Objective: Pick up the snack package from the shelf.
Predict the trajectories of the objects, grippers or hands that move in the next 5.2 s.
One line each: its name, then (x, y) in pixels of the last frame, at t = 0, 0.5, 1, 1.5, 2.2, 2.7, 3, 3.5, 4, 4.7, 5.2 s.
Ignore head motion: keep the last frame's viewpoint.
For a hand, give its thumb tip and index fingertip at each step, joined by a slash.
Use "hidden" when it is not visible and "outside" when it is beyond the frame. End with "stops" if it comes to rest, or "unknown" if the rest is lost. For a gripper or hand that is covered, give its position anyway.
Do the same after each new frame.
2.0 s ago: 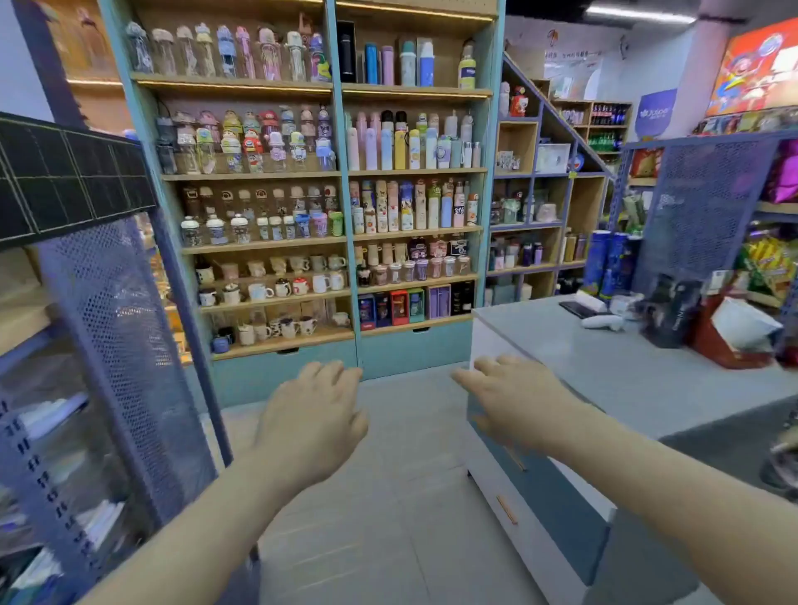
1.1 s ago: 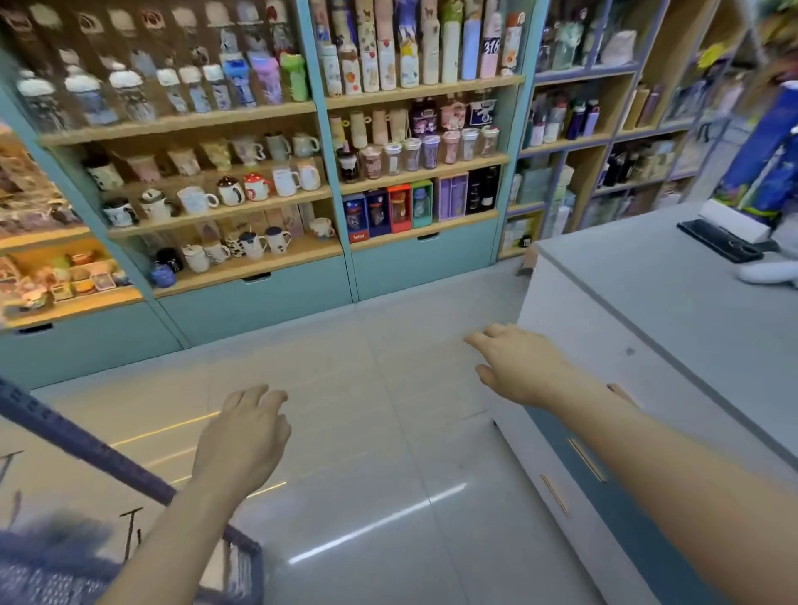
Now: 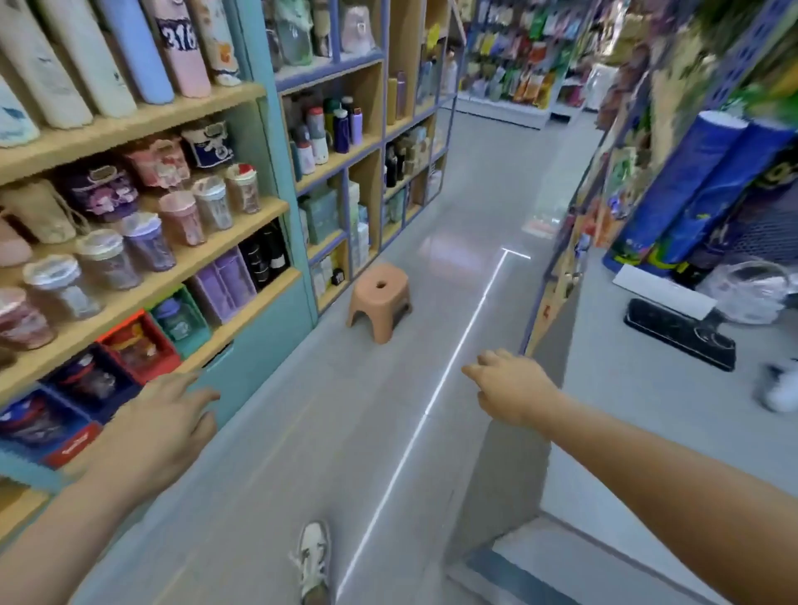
cream cardboard snack display box: hidden hidden (680, 65) (680, 65) (680, 65) (670, 63) (660, 54) (639, 34) (646, 32) outside outside
yellow snack packet: hidden hidden hidden hidden (693, 28) (693, 28) (693, 28) (680, 37) outside (679, 14) (686, 21)
left hand: (206, 419)/(211, 402) (336, 239)/(335, 231) (459, 140)/(465, 136) (560, 74)/(574, 62) (661, 37)/(674, 30) (702, 16)/(704, 18) (690, 14)/(684, 32) (669, 14)/(669, 23) (650, 39)/(664, 42) (667, 21)/(668, 28) (680, 17)/(691, 12)
right hand: (487, 385)/(472, 370) (509, 260)/(525, 250) (564, 141)/(592, 125) (595, 72)/(647, 46) (685, 35)/(706, 24) (720, 23)/(725, 27) (717, 22)/(710, 23) (664, 26)/(693, 19) outside (679, 8)/(685, 0) (672, 28)/(682, 21)

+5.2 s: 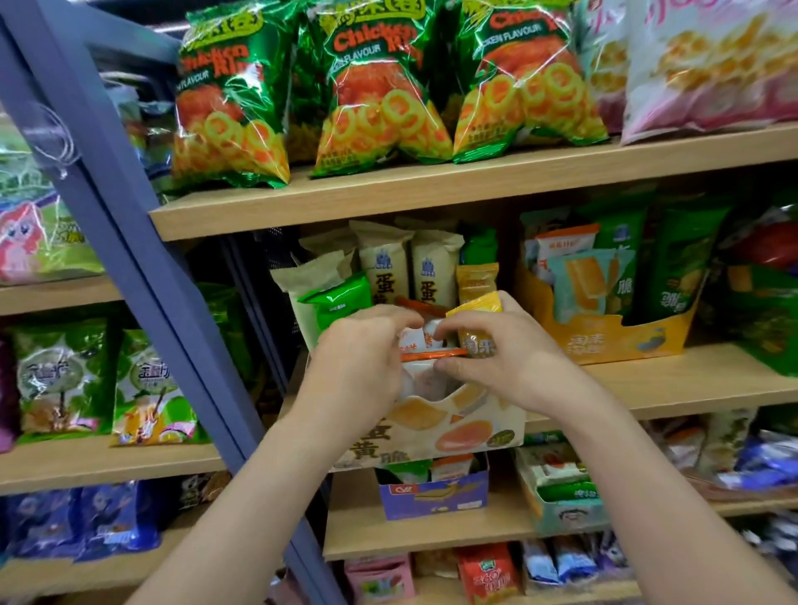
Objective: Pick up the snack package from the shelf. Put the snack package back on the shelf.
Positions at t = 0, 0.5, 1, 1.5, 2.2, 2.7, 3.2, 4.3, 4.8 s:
cream cardboard snack display box: (436, 427) (436, 427) (417, 425) (387, 400) (374, 377) stops
yellow snack packet: (478, 324) (488, 338) (453, 299) (453, 299) (453, 299) (453, 299) (453, 299) (453, 299) hidden
pair of white and orange cake packets: (426, 362) (425, 364) (423, 356) (364, 264) (493, 394) (501, 428) (550, 487) outside outside
left hand: (399, 340)/(423, 312) (439, 365)/(425, 306) (415, 353)/(430, 306) (308, 270)/(305, 216) (483, 355)/(462, 312) (447, 401)/(476, 406) (534, 464)/(547, 444) (788, 498)/(745, 451) (701, 501)/(719, 485)
right hand: (428, 361)/(426, 336) (495, 320)/(493, 285) (453, 407)/(476, 311) (421, 373)/(453, 306) (464, 424)/(459, 370) (549, 436)/(524, 393) (528, 528)/(573, 431) outside/(792, 525) outside

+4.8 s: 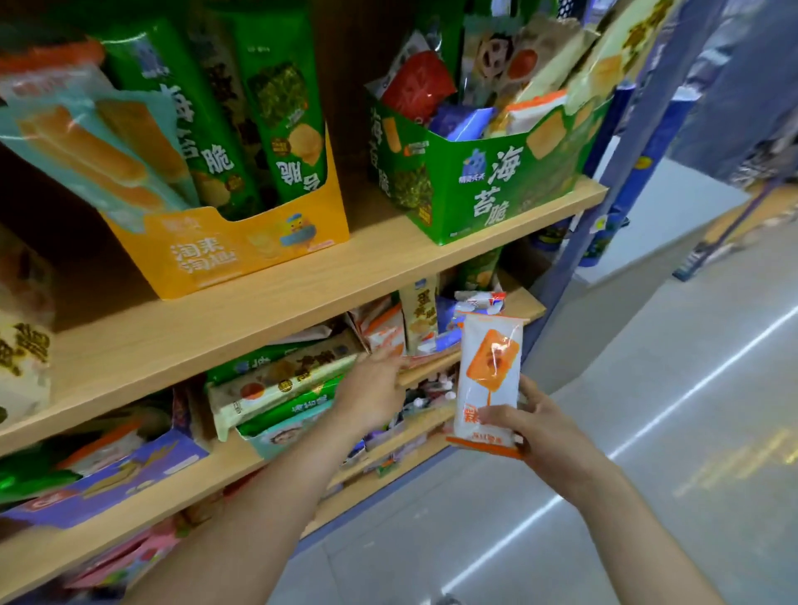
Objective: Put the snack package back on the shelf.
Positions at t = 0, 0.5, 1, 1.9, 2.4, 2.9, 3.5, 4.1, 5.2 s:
pair of white and orange cake packets: (489, 384) (553, 348) (544, 335) (541, 326) (520, 323) (526, 312) (473, 338) (436, 340) (431, 340)
cream egg-yolk crisp packet: (420, 312) (420, 312) (420, 312) (420, 312) (432, 347) (450, 337) (474, 406) (425, 383) (430, 405)
left hand: (393, 382)/(412, 359) (414, 392)/(416, 386) (465, 353)/(467, 327) (458, 345)/(467, 316) (426, 342)/(415, 317) (448, 330)/(429, 303) (444, 355)/(430, 345) (416, 338)/(394, 333) (440, 358)/(428, 310)
right hand: (473, 422)/(479, 383) (526, 383)/(523, 361) (523, 364)/(532, 328) (509, 349)/(509, 325) (491, 349)/(487, 323) (496, 351)/(537, 270) (474, 382)/(453, 323) (436, 348)/(430, 329) (442, 347)/(430, 342)

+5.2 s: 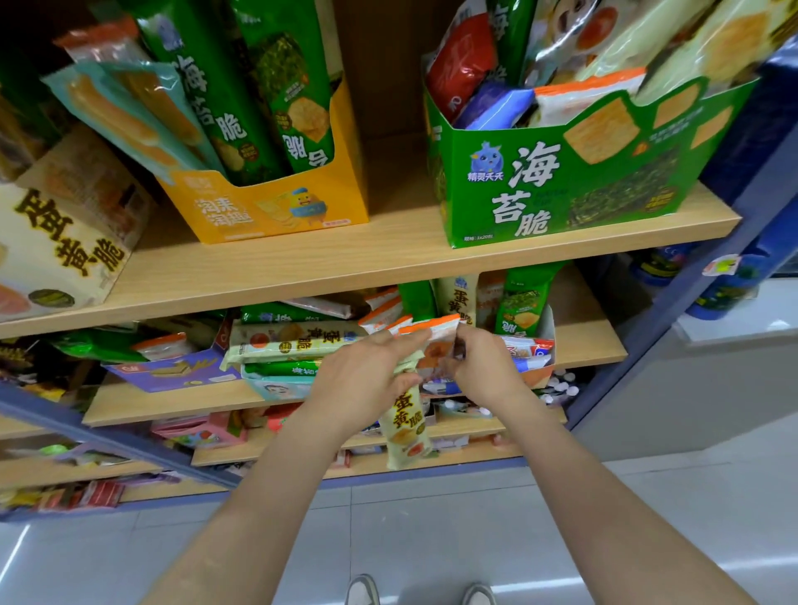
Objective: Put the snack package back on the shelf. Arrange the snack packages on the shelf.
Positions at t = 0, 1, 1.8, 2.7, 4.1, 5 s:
cream egg-yolk crisp packet: (404, 412) (402, 413) (361, 390) (109, 378) outside outside
cream egg-yolk crisp packet: (458, 299) (513, 296) (540, 379) (238, 435) outside outside
left hand: (423, 368)/(429, 314) (429, 365)/(434, 312) (379, 345)/(366, 308) (48, 237)/(45, 209) unknown
right hand: (451, 358)/(441, 348) (517, 317)/(526, 286) (547, 258)/(561, 201) (43, 337)/(79, 273) outside outside

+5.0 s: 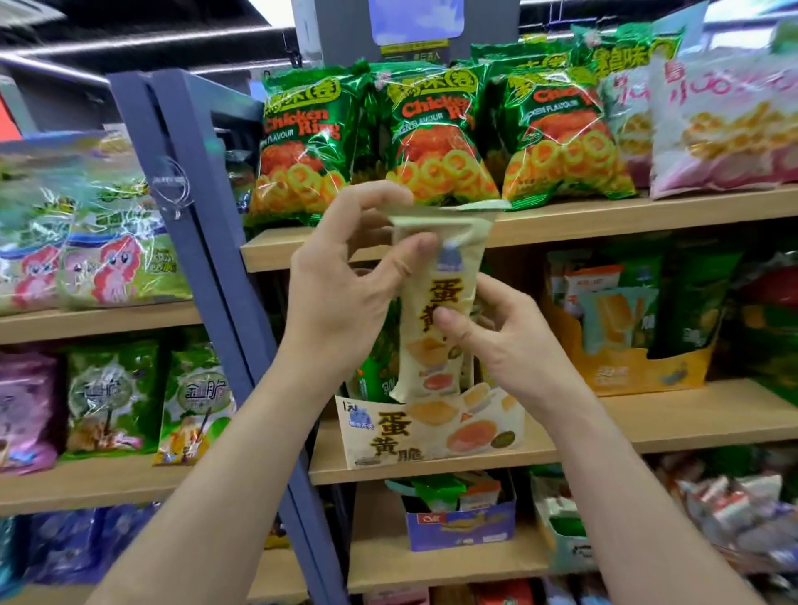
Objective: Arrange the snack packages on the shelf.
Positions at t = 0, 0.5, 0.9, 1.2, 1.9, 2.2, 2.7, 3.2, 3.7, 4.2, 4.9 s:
cream egg-yolk crisp packet: (439, 306) (450, 319) (405, 334) (356, 351) (350, 341) stops
cream egg-yolk crisp packet: (464, 337) (447, 369) (436, 331) (438, 330) (442, 339) (443, 343) (431, 351) (432, 358) (439, 313) stops
green seaweed crisp packet: (378, 362) (364, 353) (286, 295) (236, 315) (439, 302) (529, 386) (503, 389) (532, 394) (560, 401) (517, 390) (614, 437)
white and orange cake packet: (463, 357) (463, 357) (463, 357) (463, 357) (463, 357) (463, 357) (463, 357) (463, 357) (465, 348) (468, 336) (544, 455)
left hand: (426, 225)/(408, 195) (374, 340)/(336, 301) (293, 284)/(259, 215) (245, 296)/(196, 225) (406, 277)/(375, 230) (424, 336)/(426, 295) (416, 329)/(414, 308) (394, 337)/(401, 315) (446, 346)/(460, 347) (436, 300)/(455, 278) (503, 367)/(500, 360)
right hand: (434, 306)/(424, 281) (449, 319)/(443, 298) (408, 338)/(416, 313) (370, 364)/(375, 349) (404, 363)/(458, 254) (487, 387)/(511, 358) (477, 384)/(496, 363) (514, 363)/(529, 331) (536, 387)/(572, 316) (491, 379)/(526, 309) (562, 455)/(553, 419)

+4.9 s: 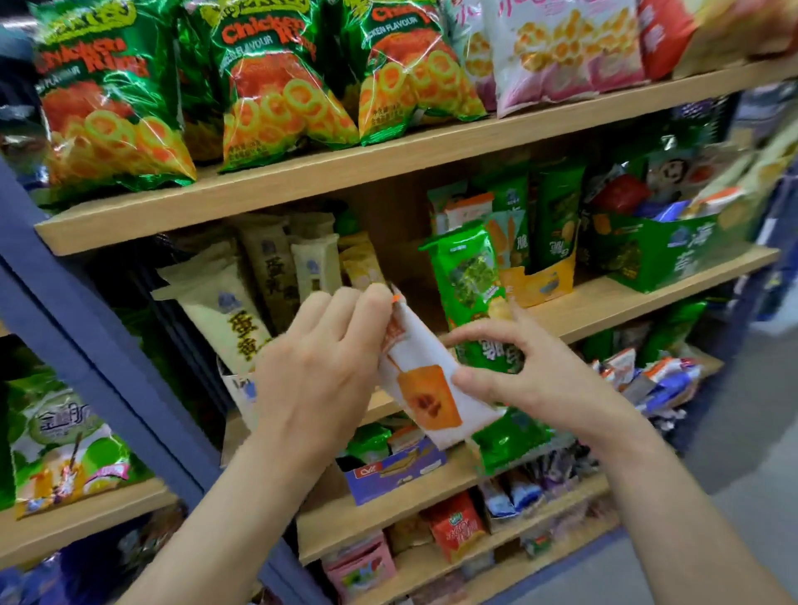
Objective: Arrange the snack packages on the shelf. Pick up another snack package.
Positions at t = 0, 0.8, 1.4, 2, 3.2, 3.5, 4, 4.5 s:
green seaweed crisp packet: (489, 343) outside (719, 402) (709, 376) (784, 330) (770, 303) (620, 258) (670, 203)
white and orange cake packet: (424, 374) (686, 403) (620, 378) (673, 348) (599, 394) stops
left hand: (375, 302)/(372, 296) (674, 405)/(677, 394) (622, 384)/(610, 361) (672, 358)/(664, 333) (795, 319)/(758, 303) (773, 283)/(718, 282) (590, 256)/(525, 245) (677, 211)/(644, 154)
right hand: (442, 370)/(436, 341) (785, 431)/(784, 406) (707, 398)/(712, 349) (709, 367)/(721, 336) (783, 340)/(745, 316) outside/(752, 295) (734, 287)/(662, 278) (657, 263)/(653, 211)

